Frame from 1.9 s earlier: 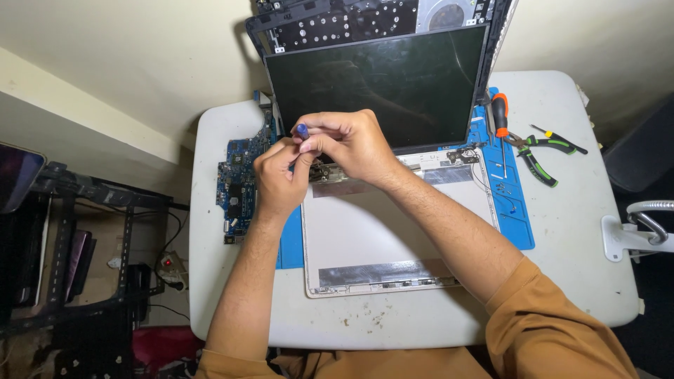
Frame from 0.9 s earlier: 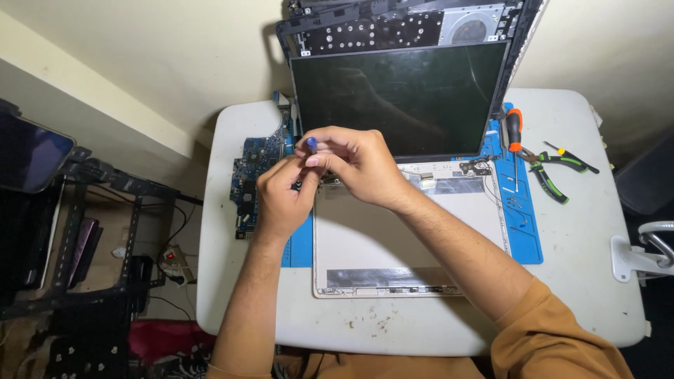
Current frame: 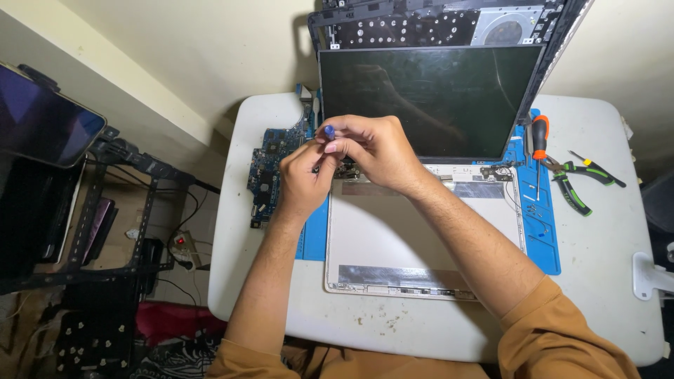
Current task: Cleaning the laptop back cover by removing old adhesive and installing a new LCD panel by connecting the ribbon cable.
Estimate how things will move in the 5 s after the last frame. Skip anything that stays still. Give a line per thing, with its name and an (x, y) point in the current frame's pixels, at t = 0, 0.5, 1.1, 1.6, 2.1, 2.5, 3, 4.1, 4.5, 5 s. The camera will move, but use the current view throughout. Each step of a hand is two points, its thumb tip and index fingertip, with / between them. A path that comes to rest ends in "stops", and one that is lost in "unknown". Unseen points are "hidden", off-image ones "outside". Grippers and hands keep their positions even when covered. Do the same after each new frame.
black precision screwdriver with blue cap: (331, 136) (334, 139) (333, 138) (338, 136) (293, 204) (337, 243) (344, 265) (316, 227) (317, 238) (317, 238)
black and white toothbrush: (316, 109) (316, 109) (316, 109) (316, 109) (316, 109) (316, 109) (316, 109) (316, 109) (314, 128) (399, 195)
left hand: (335, 148)/(340, 151) (341, 150)/(335, 152) (340, 149)/(343, 160) (341, 149)/(343, 160) (295, 203)/(225, 165) (326, 243)/(303, 237) (334, 280)/(335, 267) (312, 228)/(305, 220) (315, 162)/(311, 138) (346, 236)/(372, 200)
right hand: (324, 143)/(319, 126) (330, 143)/(313, 131) (324, 147)/(324, 131) (328, 142)/(330, 130) (390, 231)/(388, 189) (400, 249)/(393, 248) (415, 248)/(418, 239) (551, 195)/(549, 181) (467, 243)/(461, 227) (460, 247)/(474, 208)

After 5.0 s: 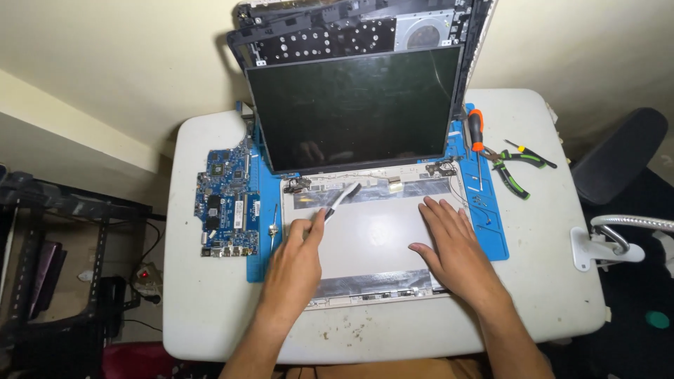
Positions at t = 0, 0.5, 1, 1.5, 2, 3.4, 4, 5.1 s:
black and white toothbrush: (333, 208) (375, 201) (398, 193) (419, 186) (434, 217) (445, 300) (439, 281) (307, 282)
left hand: (299, 252)/(321, 212) (356, 227)/(372, 200) (372, 218)/(392, 196) (388, 202)/(411, 185) (395, 223)/(424, 218) (392, 297)/(435, 296) (390, 286)/(436, 275) (266, 292)/(303, 277)
right hand: (412, 246)/(421, 206) (427, 239)/(435, 209) (453, 227)/(454, 208) (487, 228)/(486, 209) (485, 227)/(485, 205) (468, 235)/(456, 210) (468, 236)/(459, 212) (463, 233)/(451, 209)

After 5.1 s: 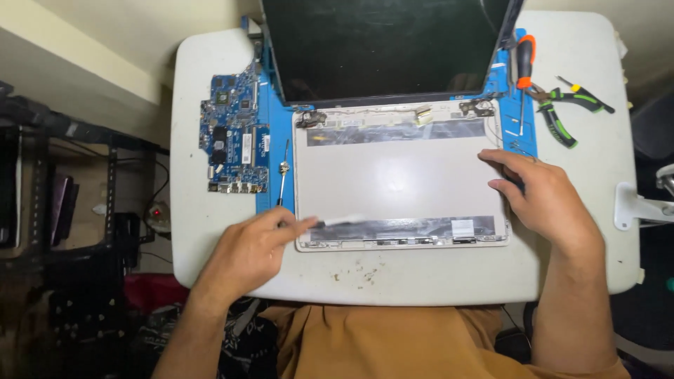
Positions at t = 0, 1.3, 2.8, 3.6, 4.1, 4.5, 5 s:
black and white toothbrush: (320, 224) (254, 178) (276, 156) (304, 153) (344, 147) (408, 175) (473, 181)
left hand: (275, 232)/(315, 219) (209, 207)/(243, 181) (229, 179)/(267, 157) (265, 177)/(299, 151) (306, 171)/(338, 149) (367, 184)/(397, 180) (434, 175)/(460, 181)
right hand: (494, 182)/(484, 155) (486, 192)/(484, 157) (485, 195)/(483, 158) (486, 193)/(484, 159) (488, 192)/(485, 155) (528, 162)/(531, 132) (545, 150)/(531, 126)

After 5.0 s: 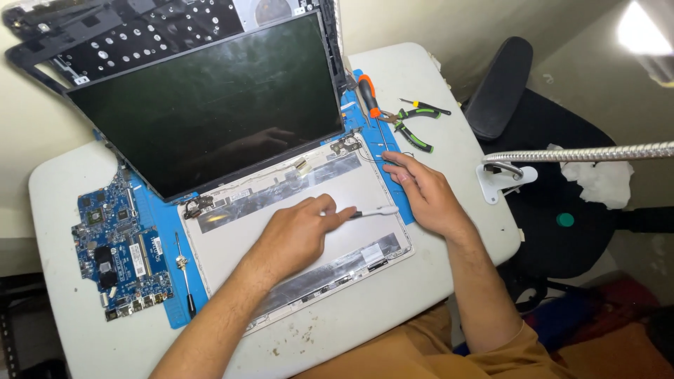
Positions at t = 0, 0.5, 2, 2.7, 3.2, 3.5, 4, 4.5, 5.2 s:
black and white toothbrush: (358, 214) (347, 181) (361, 219) (370, 249) (327, 242) (305, 286) (249, 315) (160, 243) (247, 224)
left hand: (322, 221)/(349, 217) (317, 200)/(341, 186) (329, 237)/(353, 223) (339, 263)/(365, 254) (285, 276)/(321, 236) (261, 318)/(301, 284) (220, 347)/(242, 312) (135, 295)/(153, 249) (218, 261)/(243, 223)
right hand: (402, 169)/(385, 152) (404, 172)/(397, 140) (386, 189)/(388, 147) (384, 190)/(386, 149) (382, 190)/(381, 155) (384, 189)/(376, 164) (352, 233)/(338, 212) (337, 254)/(320, 227) (339, 252)/(321, 228)

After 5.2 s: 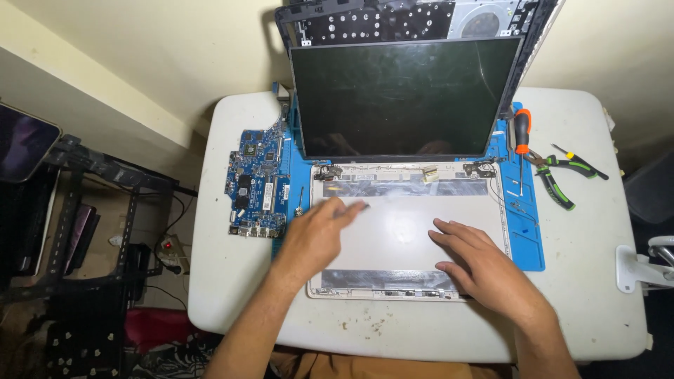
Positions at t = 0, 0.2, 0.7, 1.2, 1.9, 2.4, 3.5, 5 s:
black and white toothbrush: (366, 204) (361, 204) (294, 154) (300, 170) (300, 170) (300, 170) hidden hidden
LCD panel: (400, 101) (400, 101) (400, 101) (400, 101) (399, 101) (414, 105) (339, 246) (351, 106)
left hand: (329, 225)/(362, 203) (337, 230)/(354, 202) (294, 170)/(287, 158) (296, 147)/(291, 133) (305, 122)/(293, 103) (299, 129)/(291, 107) (249, 160)/(290, 144) (256, 172)/(221, 134)
right hand: (440, 265)/(429, 236) (440, 266)/(430, 234) (441, 265)/(430, 234) (443, 258)/(435, 229) (488, 124)/(511, 105) (523, 121)/(530, 115) (430, 264)/(432, 221) (437, 187)/(441, 163)

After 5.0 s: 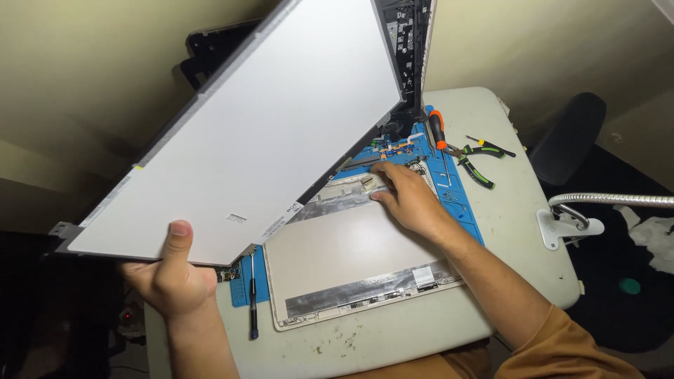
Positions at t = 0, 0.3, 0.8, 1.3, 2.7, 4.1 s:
LCD panel: (258, 142) (268, 145) (268, 150) (268, 152) (285, 156) (290, 157)
display ribbon cable with connector: (370, 183) (370, 184) (365, 183) (355, 176) stops
left hand: (183, 220)/(141, 191) (203, 206)/(141, 189) (209, 205)/(151, 189) (223, 216)/(178, 203) (246, 219)/(210, 208) (246, 222)/(212, 210)
right hand: (373, 194)/(373, 172) (370, 192)/(368, 171) (364, 184)/(362, 176) (354, 180)/(355, 171) stops

